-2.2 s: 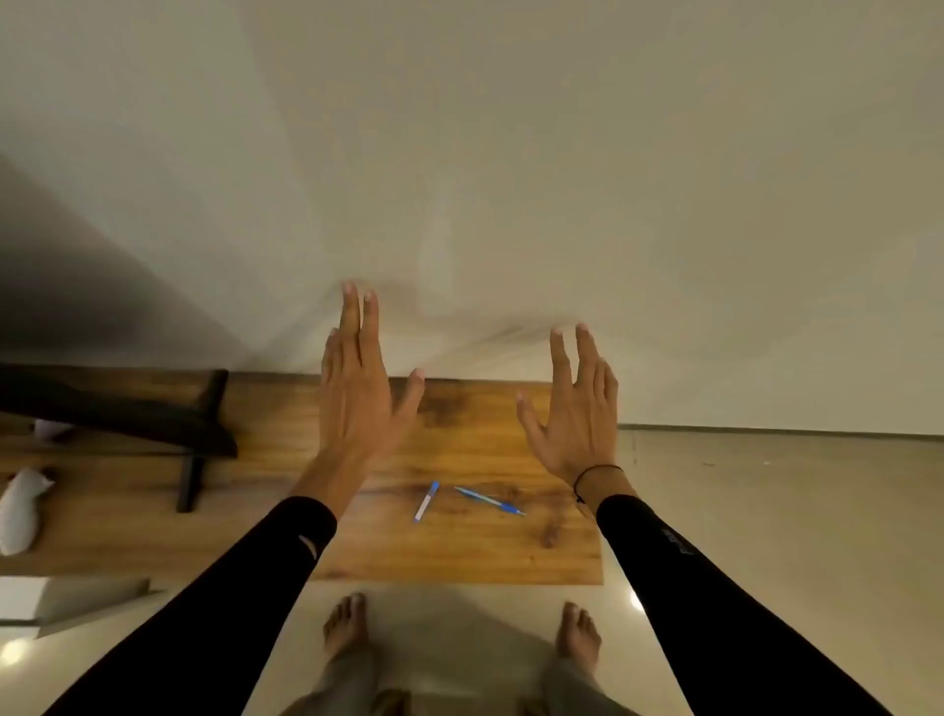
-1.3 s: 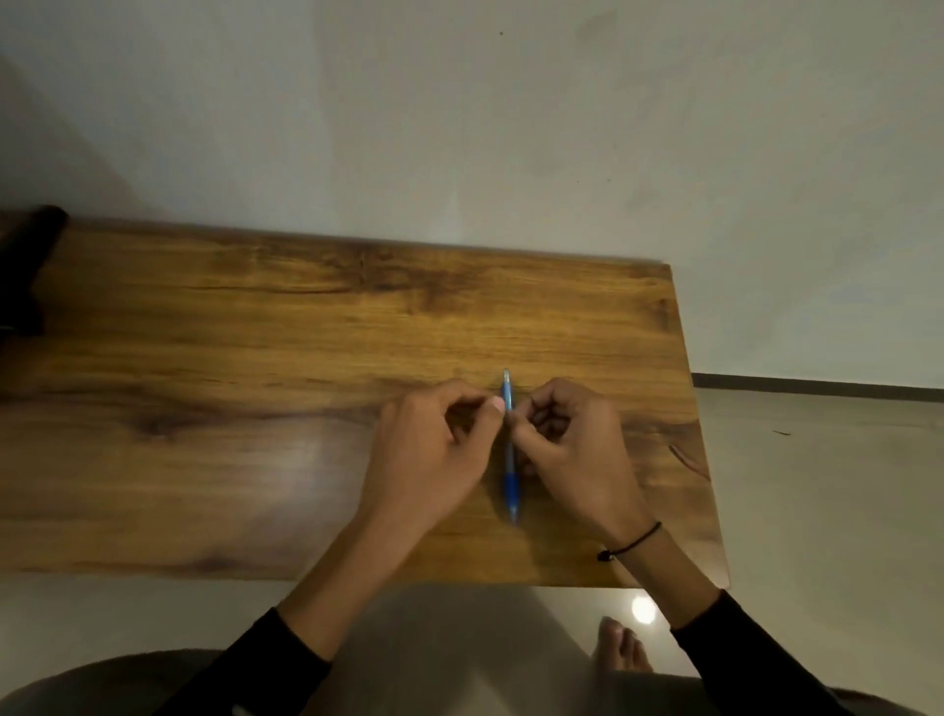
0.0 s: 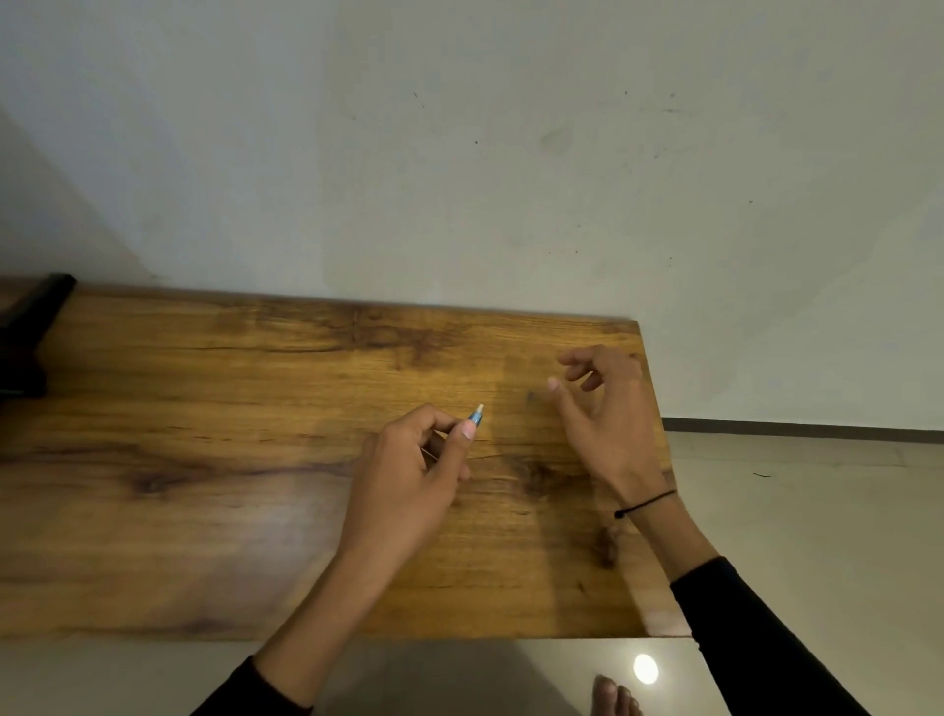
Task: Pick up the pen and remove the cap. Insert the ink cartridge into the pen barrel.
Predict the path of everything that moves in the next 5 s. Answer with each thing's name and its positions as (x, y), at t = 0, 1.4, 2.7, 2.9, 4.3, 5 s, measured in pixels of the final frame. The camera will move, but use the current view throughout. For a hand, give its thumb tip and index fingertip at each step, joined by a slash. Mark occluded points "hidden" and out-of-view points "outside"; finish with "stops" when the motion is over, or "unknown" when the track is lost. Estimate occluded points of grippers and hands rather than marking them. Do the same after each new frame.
blue mechanical pencil: (469, 428) (488, 485) (482, 501) stops
clear lead refill tube: hidden hidden (465, 472) (466, 472) (459, 410) (491, 364)
tiny white pencil eraser: (479, 407) hidden (546, 424) stops
left hand: (471, 417)/(474, 434) (477, 423)/(480, 437) (453, 428)/(444, 429) (453, 425)/(446, 426) (298, 360)/(473, 340) (299, 353)/(474, 344)
right hand: (551, 379)/(560, 361) (477, 481)/(488, 477) (455, 452)/(451, 450) (457, 452)/(451, 450) (455, 395)/(447, 400) (495, 343)/(485, 349)

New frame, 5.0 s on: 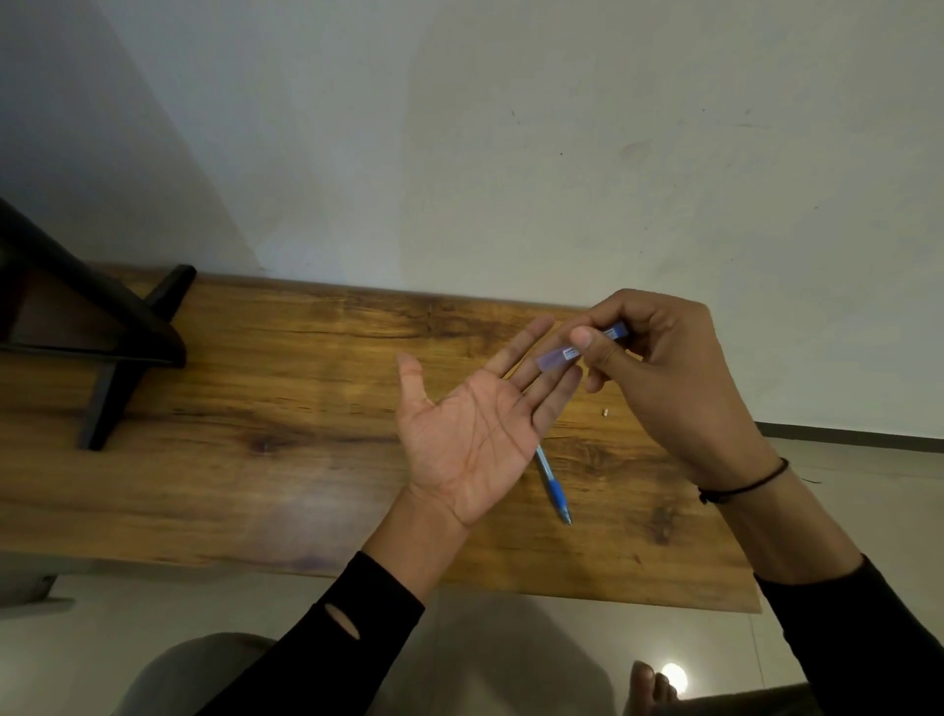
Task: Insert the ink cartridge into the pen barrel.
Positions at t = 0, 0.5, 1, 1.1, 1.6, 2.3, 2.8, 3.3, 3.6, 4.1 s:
blue mechanical pencil: (549, 474) (549, 474) (549, 474) (549, 474) (549, 474) (549, 474) (549, 474) (562, 430) (586, 395) (630, 349)
clear lead refill tube: (578, 348) (550, 401) (477, 477) (476, 478) (483, 482) stops
thin pencil lead: hidden hidden hidden hidden hidden hidden (594, 315) (648, 297) (659, 268) (705, 230)
left hand: (408, 336)/(550, 334) (320, 309)/(466, 281) (332, 305)/(477, 284) (335, 305)/(482, 285) (366, 314)/(512, 304) (396, 326)/(536, 330) (577, 416)/(527, 440) (581, 403)/(564, 412) (612, 377)/(591, 373) (650, 324)/(639, 308)
right hand: (579, 332)/(570, 336) (567, 388)/(560, 378) (494, 462)/(486, 462) (491, 463)/(482, 455) (510, 373)/(489, 357) (516, 405)/(495, 397) (592, 325)/(592, 324) (634, 313)/(636, 315) (645, 285)/(644, 292) (695, 235)/(705, 243)

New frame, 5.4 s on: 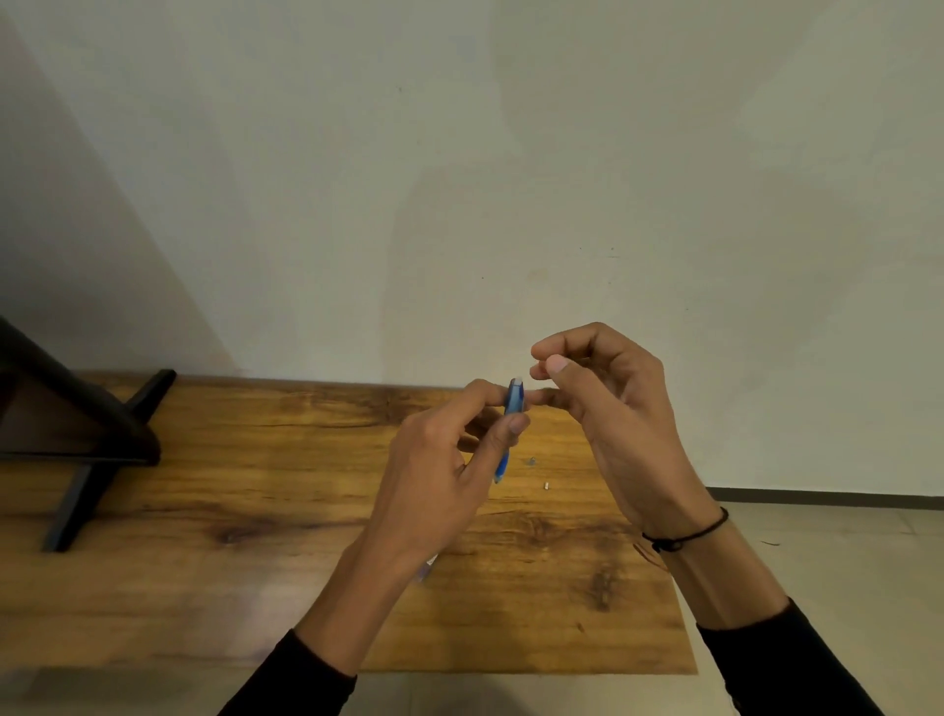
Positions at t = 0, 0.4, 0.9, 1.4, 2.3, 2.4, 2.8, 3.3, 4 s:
blue mechanical pencil: (509, 427) (482, 426) (480, 430) (492, 436) (509, 438) (509, 439) (510, 438) (504, 433) (492, 422)
tiny white pencil eraser: (547, 484) (547, 484) (544, 445) (540, 391) (522, 412) (523, 412) (523, 417) (520, 410) (504, 398)
left hand: (518, 404)/(517, 398) (486, 400)/(492, 398) (491, 409)/(490, 407) (501, 421)/(500, 412) (518, 442)/(513, 429) (520, 441)/(514, 430) (521, 442)/(510, 434) (511, 434)/(504, 424) (499, 424)/(493, 423)
right hand: (553, 361)/(539, 357) (561, 470)/(552, 466) (545, 484)/(546, 481) (546, 392)/(549, 387) (526, 405)/(532, 378) (529, 406)/(535, 378) (527, 413)/(534, 387) (523, 433)/(523, 378) (534, 447)/(534, 449)

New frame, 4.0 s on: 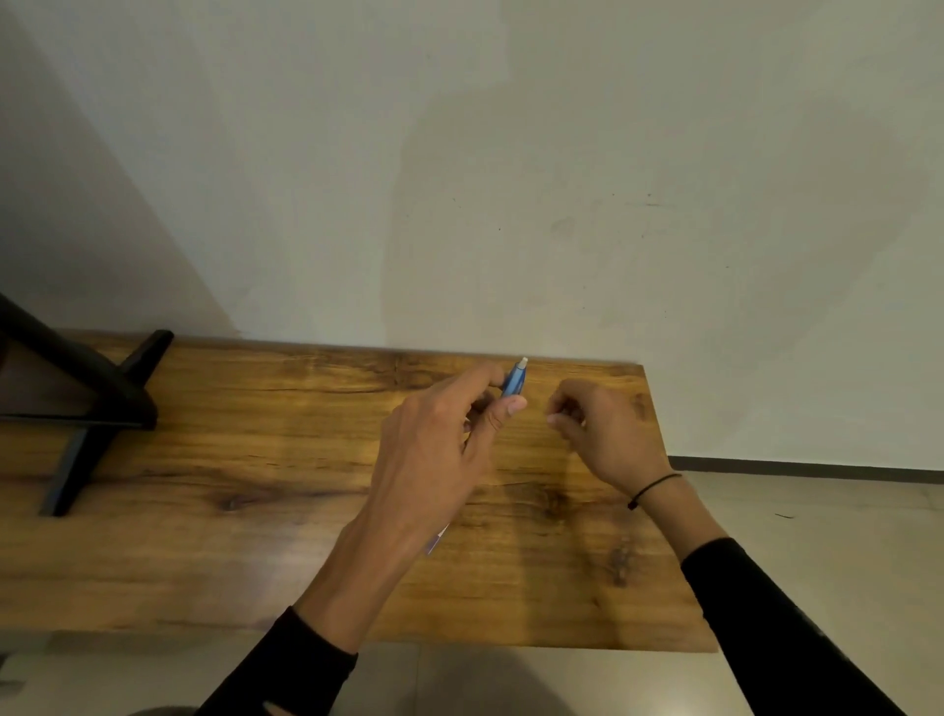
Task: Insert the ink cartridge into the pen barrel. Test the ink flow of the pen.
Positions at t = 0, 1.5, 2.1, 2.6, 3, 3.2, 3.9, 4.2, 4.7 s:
blue mechanical pencil: (510, 388) hidden (933, 237) (876, 231) (842, 232) (832, 240) (822, 248) (818, 251) (811, 258)
translucent pencil end cap: hidden (619, 253) outside outside outside outside outside outside outside
left hand: (518, 391)/(510, 389) (528, 344)/(529, 329) (477, 316)/(497, 324) (486, 326)/(505, 338) (490, 328)/(506, 342) (491, 330)/(508, 344) (498, 339)/(508, 348) stops
right hand: (551, 416)/(551, 418) (597, 268)/(581, 279) outside outside outside/(934, 175) outside/(927, 179) outside/(914, 191) (934, 49)/(898, 196) (922, 58)/(899, 197)

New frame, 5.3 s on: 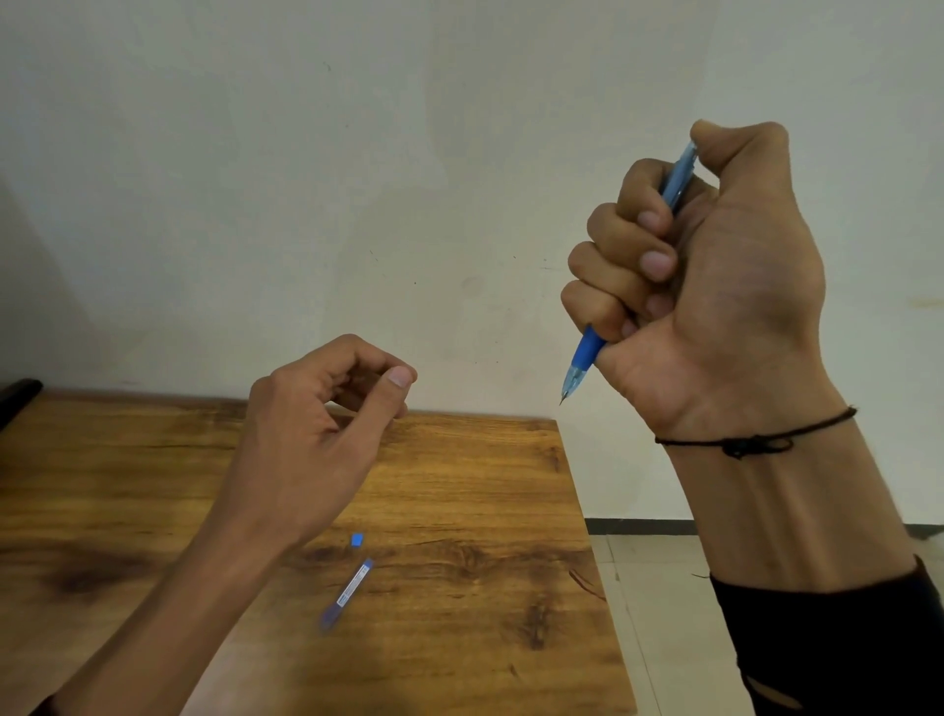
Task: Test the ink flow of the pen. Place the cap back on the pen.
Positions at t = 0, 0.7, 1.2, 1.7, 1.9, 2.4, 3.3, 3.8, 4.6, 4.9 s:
blue mechanical pencil: (628, 273) (504, 430) (470, 508) (429, 490) stops
clear lead refill tube: (348, 593) (348, 593) (348, 593) (337, 579) (333, 573) (321, 559) (336, 548) (350, 517) (325, 500) (340, 492)
small blue tube cap: (357, 540) (357, 540) hidden hidden hidden hidden (349, 503) (354, 502) (352, 463) (339, 464)
translucent pencil end cap: (692, 149) (529, 342) (490, 468) stops
left hand: (399, 370)/(408, 381) (392, 413)/(397, 428) (404, 508)/(382, 519) (381, 565)/(354, 553) (367, 565)/(341, 564) (337, 531)/(328, 541) (354, 518)/(350, 525) (356, 514)/(349, 520) (341, 483)/(348, 479) (345, 483)/(354, 491)
right hand: (690, 142)/(676, 231) (523, 352)/(511, 373) (475, 476)/(494, 480) (464, 462)/(475, 463) (407, 486)/(406, 483) (358, 537)/(355, 527) (366, 509)/(374, 506) (373, 507)/(380, 501) (374, 468)/(372, 455) (370, 470)/(366, 456)

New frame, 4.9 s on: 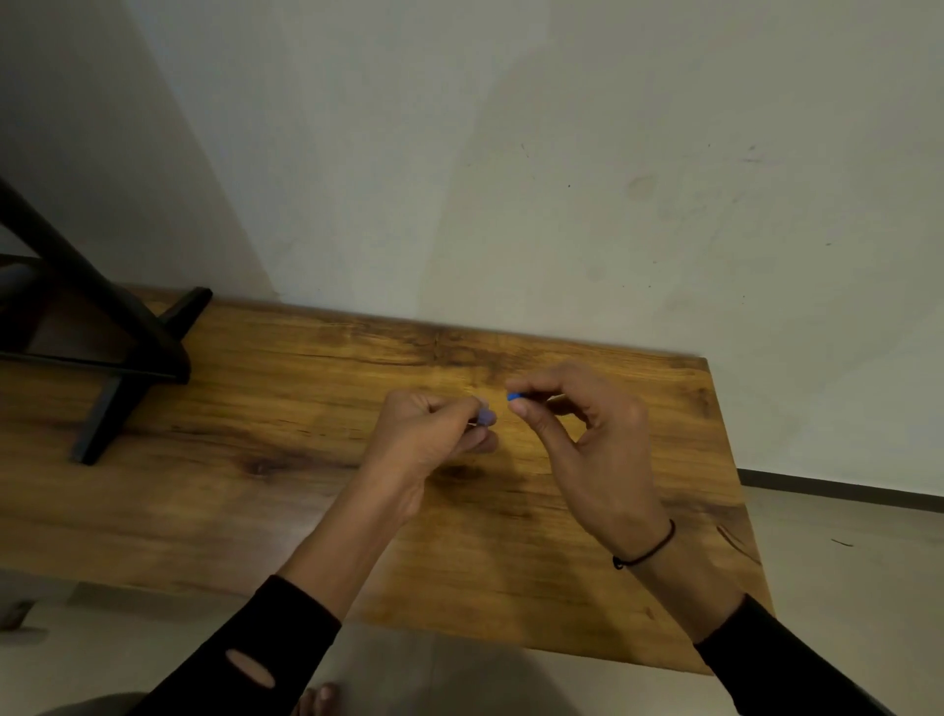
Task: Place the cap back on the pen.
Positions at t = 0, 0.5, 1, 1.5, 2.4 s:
clear lead refill tube: (484, 418) (488, 430) (488, 428) (506, 421) (510, 407)
small blue tube cap: (512, 396) (496, 427) (496, 424) (517, 401) (520, 380)
left hand: (482, 407)/(492, 417) (491, 425)/(493, 428) (486, 430)/(488, 425) (495, 428)/(504, 427) (513, 410)/(512, 414)
right hand: (518, 399)/(514, 384) (508, 421)/(507, 416) (511, 422)/(508, 416) (523, 407)/(519, 405) (502, 436)/(518, 363)

